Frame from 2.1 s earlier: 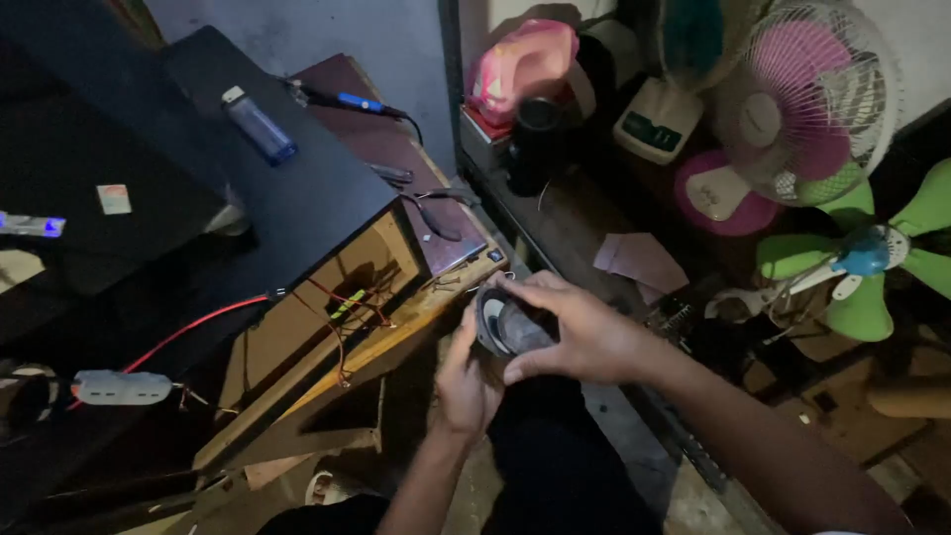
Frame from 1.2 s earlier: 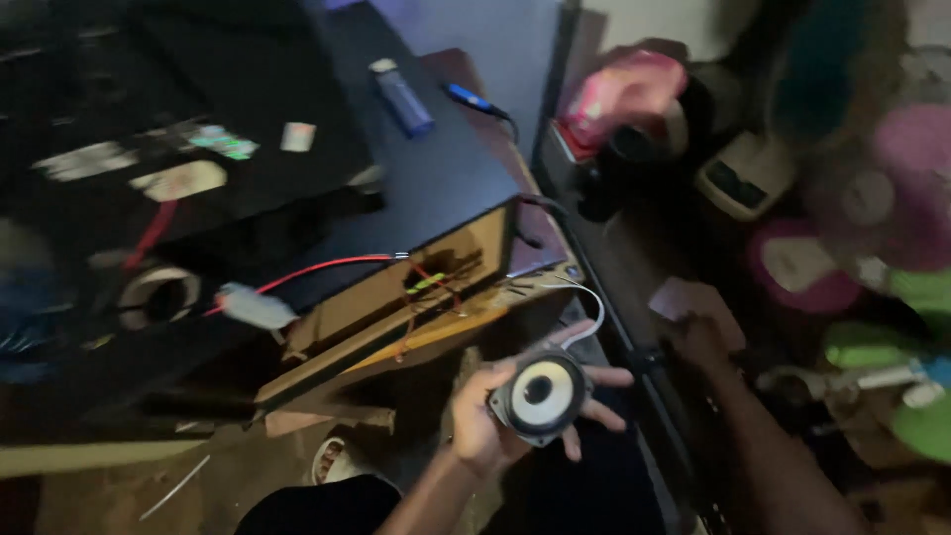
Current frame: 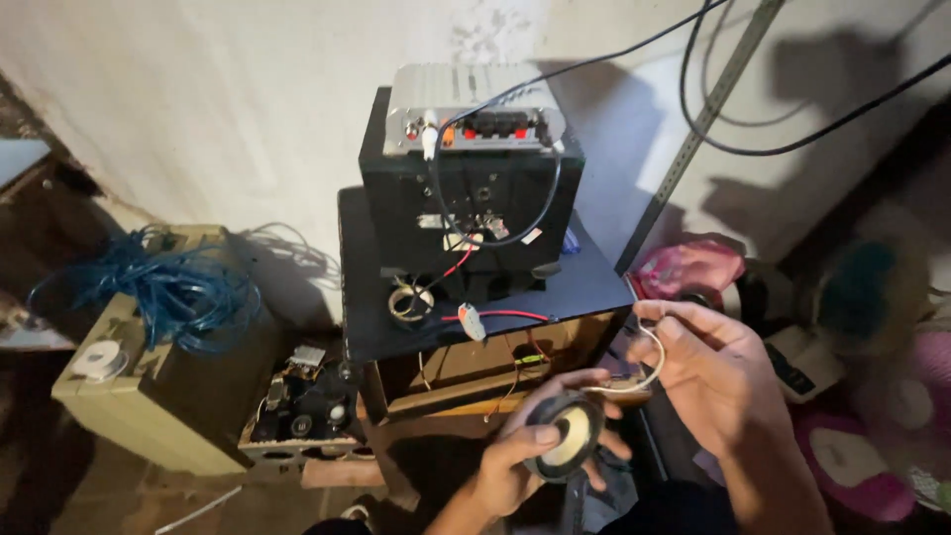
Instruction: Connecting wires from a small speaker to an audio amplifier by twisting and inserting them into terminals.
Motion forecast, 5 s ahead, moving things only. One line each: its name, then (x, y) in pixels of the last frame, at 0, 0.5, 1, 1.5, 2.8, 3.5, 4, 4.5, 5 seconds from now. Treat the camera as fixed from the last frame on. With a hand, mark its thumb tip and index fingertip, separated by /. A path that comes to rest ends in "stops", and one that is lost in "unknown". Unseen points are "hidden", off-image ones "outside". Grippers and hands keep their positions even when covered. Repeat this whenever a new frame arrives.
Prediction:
small round speaker with white wires: (563, 435) (549, 387) (581, 358) (609, 357) (662, 379) (645, 343) (630, 303) (618, 284) (595, 280)
left hand: (561, 430)/(609, 377) (520, 385)/(589, 316) (552, 363)/(603, 277) (588, 376)/(633, 277) (605, 294)/(601, 271) (540, 275)/(546, 267) (419, 204)/(335, 159) (491, 164)/(362, 107) (502, 136)/(377, 70)
right hand: (665, 326)/(640, 312) (655, 294)/(626, 264) (676, 263)/(632, 262) (690, 215)/(637, 216) (657, 276)/(632, 275) (613, 242)/(608, 231) (623, 137)/(621, 150) (605, 127)/(607, 126) (577, 126)/(579, 134)

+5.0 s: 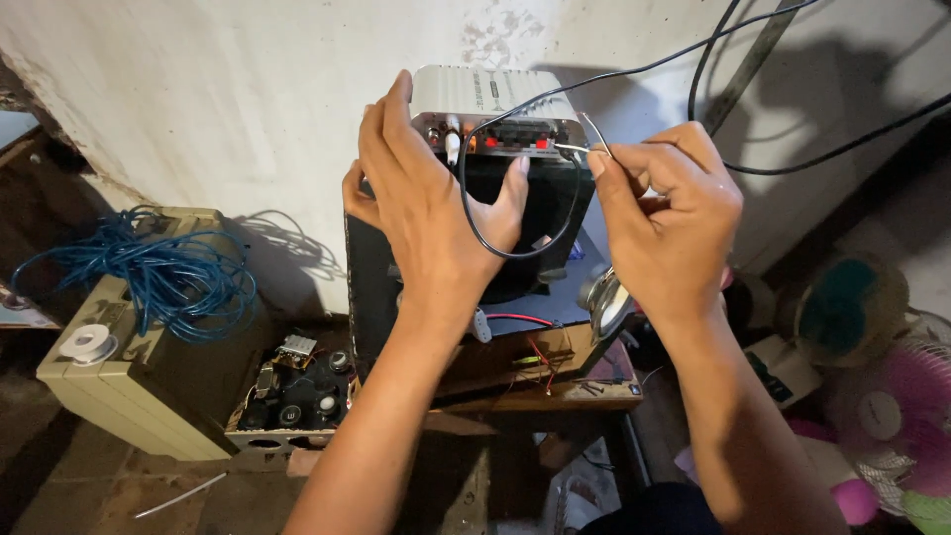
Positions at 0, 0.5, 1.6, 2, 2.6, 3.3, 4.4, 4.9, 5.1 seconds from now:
small round speaker with white wires: (608, 303) (606, 302) (608, 296) (593, 288) (586, 283) (575, 279) (564, 285) (569, 282) (573, 281)
silver mini amplifier: (490, 113) (491, 111) (496, 112) (496, 113) (492, 111) (495, 111) (510, 116) stops
left hand: (524, 155)/(404, 82) (535, 150)/(417, 76) (533, 153)/(453, 68) (537, 152)/(457, 70) (536, 147)/(457, 67) (517, 159)/(447, 73) (453, 194)/(450, 70) (515, 146)/(506, 135) (526, 155)/(515, 151)
right hand: (599, 150)/(601, 159) (600, 151)/(602, 163) (588, 138)/(591, 152) (584, 137)/(581, 151) (572, 136)/(570, 144) (557, 147)/(565, 142) (555, 144)/(563, 146) stops

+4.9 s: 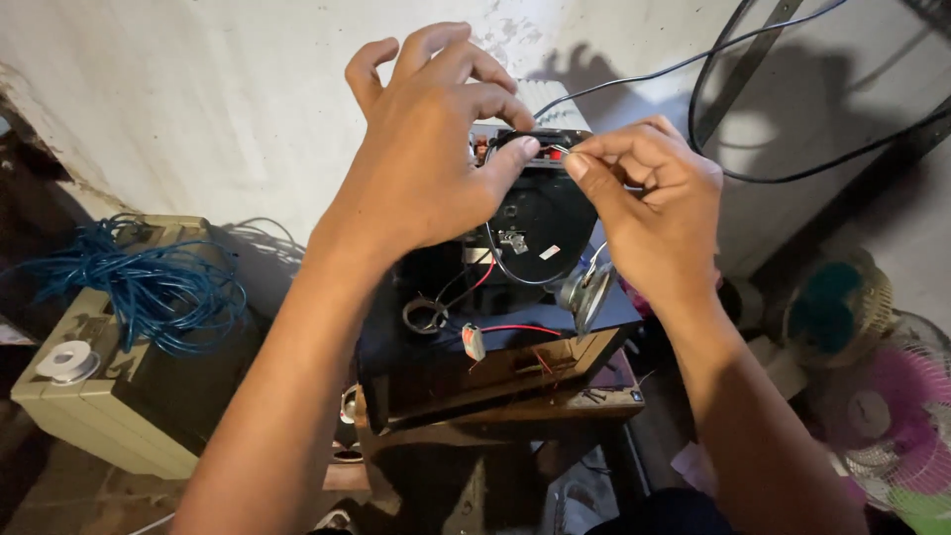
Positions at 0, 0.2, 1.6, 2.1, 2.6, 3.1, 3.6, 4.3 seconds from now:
left hand: (534, 156)/(524, 144) (544, 165)/(532, 160) (556, 147)/(550, 143) (546, 133)/(546, 146) (568, 142)/(582, 120) (553, 140)/(549, 146) (563, 131)/(549, 139) (438, 129)/(458, 76)
right hand: (571, 155)/(573, 152) (569, 156)/(576, 156) (565, 159)/(575, 158) (574, 153)/(574, 156) (570, 151)/(576, 155) (569, 151)/(575, 145) (589, 136)/(579, 152) (582, 155)/(585, 162)

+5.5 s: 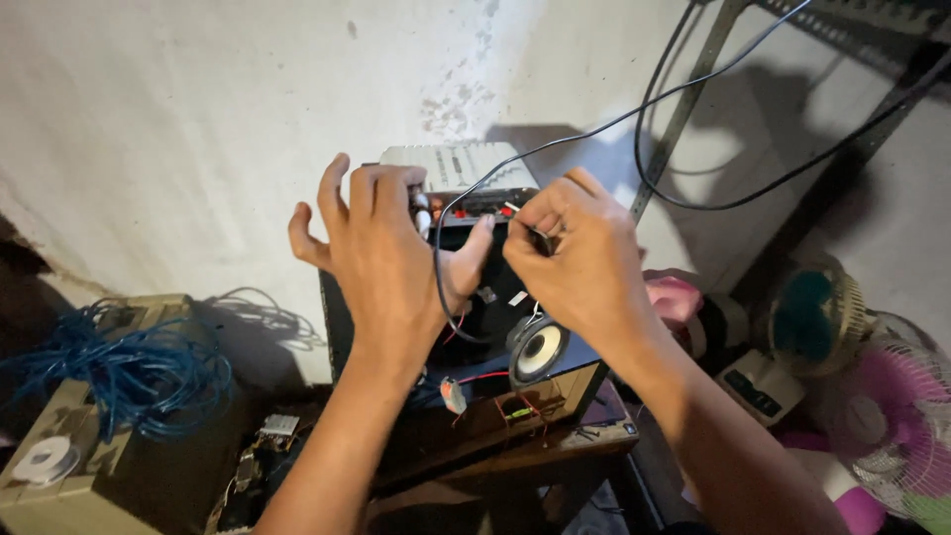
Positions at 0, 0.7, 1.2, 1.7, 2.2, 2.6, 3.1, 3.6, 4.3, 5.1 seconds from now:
left hand: (480, 216)/(423, 193) (485, 206)/(414, 193) (485, 209)/(417, 197) (493, 208)/(418, 195) (486, 208)/(417, 197) (484, 207)/(419, 206) (465, 245)/(415, 179) (469, 196)/(472, 207) (405, 208)/(425, 168) (485, 216)/(444, 192)
right hand: (522, 229)/(527, 235) (516, 229)/(523, 235) (518, 227)/(523, 231) (516, 222)/(520, 226) (511, 220)/(514, 218) (510, 217)/(512, 220) (519, 218)/(515, 222) (523, 221)/(518, 223) (528, 215)/(526, 212) (526, 214)/(517, 221)

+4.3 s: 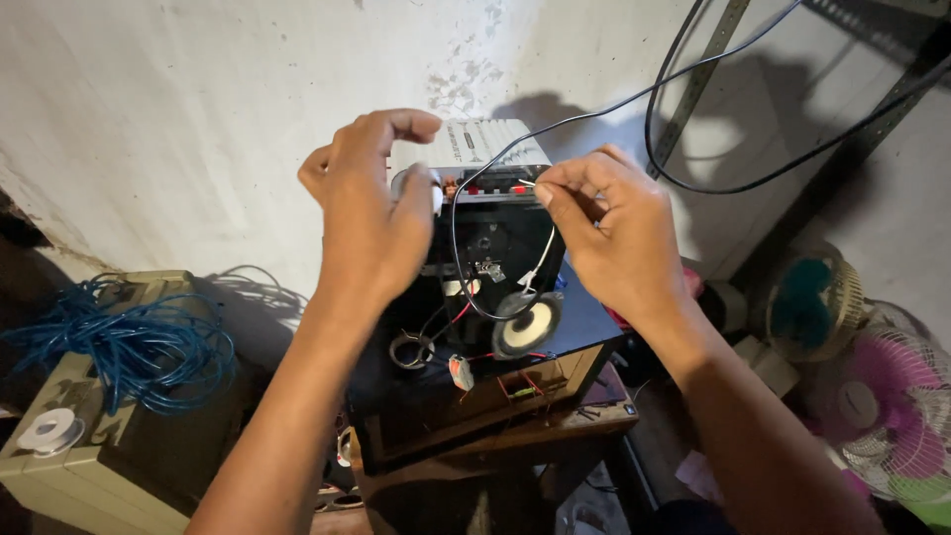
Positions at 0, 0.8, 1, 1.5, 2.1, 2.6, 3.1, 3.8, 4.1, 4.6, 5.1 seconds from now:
small round speaker with white wires: (526, 324) (534, 334) (537, 328) (525, 333) (504, 328) (519, 329) stops
left hand: (419, 181)/(441, 140) (499, 191)/(458, 166) (500, 188)/(454, 171) (493, 191)/(457, 172) (485, 185)/(454, 174) (488, 223)/(452, 161) (387, 323)/(366, 277) (362, 328)/(367, 306) (362, 331)/(366, 312) (440, 480)/(455, 470) (495, 507)/(474, 491)
right hand: (542, 191)/(540, 188) (541, 190)/(532, 197) (535, 189)/(531, 198) (524, 189)/(518, 195) (513, 186)/(508, 191) (582, 200)/(572, 194) (589, 304)/(576, 297) (606, 322)/(595, 314) (602, 325)/(596, 315) (624, 334)/(617, 325) (588, 397)/(582, 406)

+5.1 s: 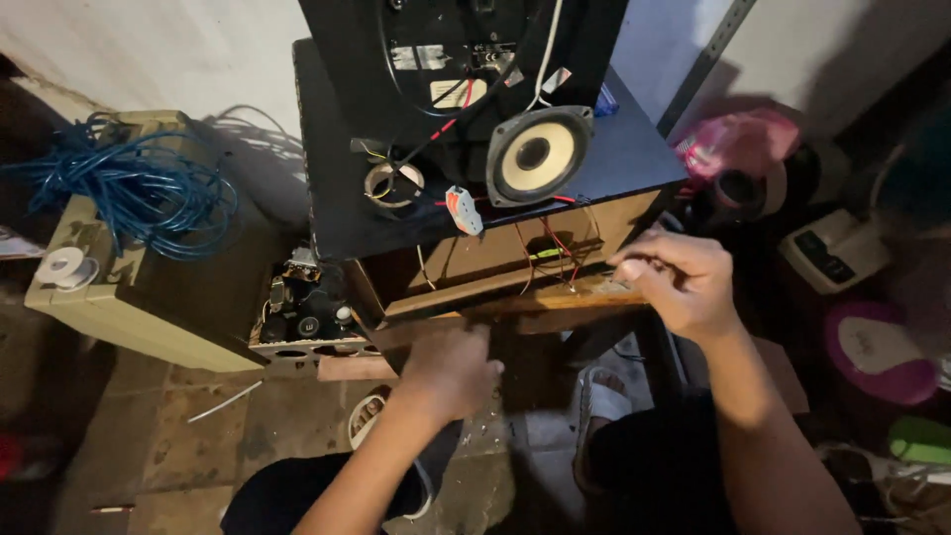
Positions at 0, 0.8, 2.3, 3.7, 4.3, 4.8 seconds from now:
thin red wire with white connector: (529, 270) (527, 254) (534, 329) (668, 258) (636, 268) (574, 281)
left hand: (501, 370)/(480, 353) (506, 303)/(488, 309) (538, 435)/(518, 440) (492, 315)/(479, 324) (578, 435)/(545, 439) (601, 347)/(594, 326)
right hand: (620, 258)/(612, 268) (620, 256)/(617, 267) (611, 263)/(611, 271) (701, 263)/(666, 265) (675, 281)/(650, 276) (615, 310)/(608, 308)

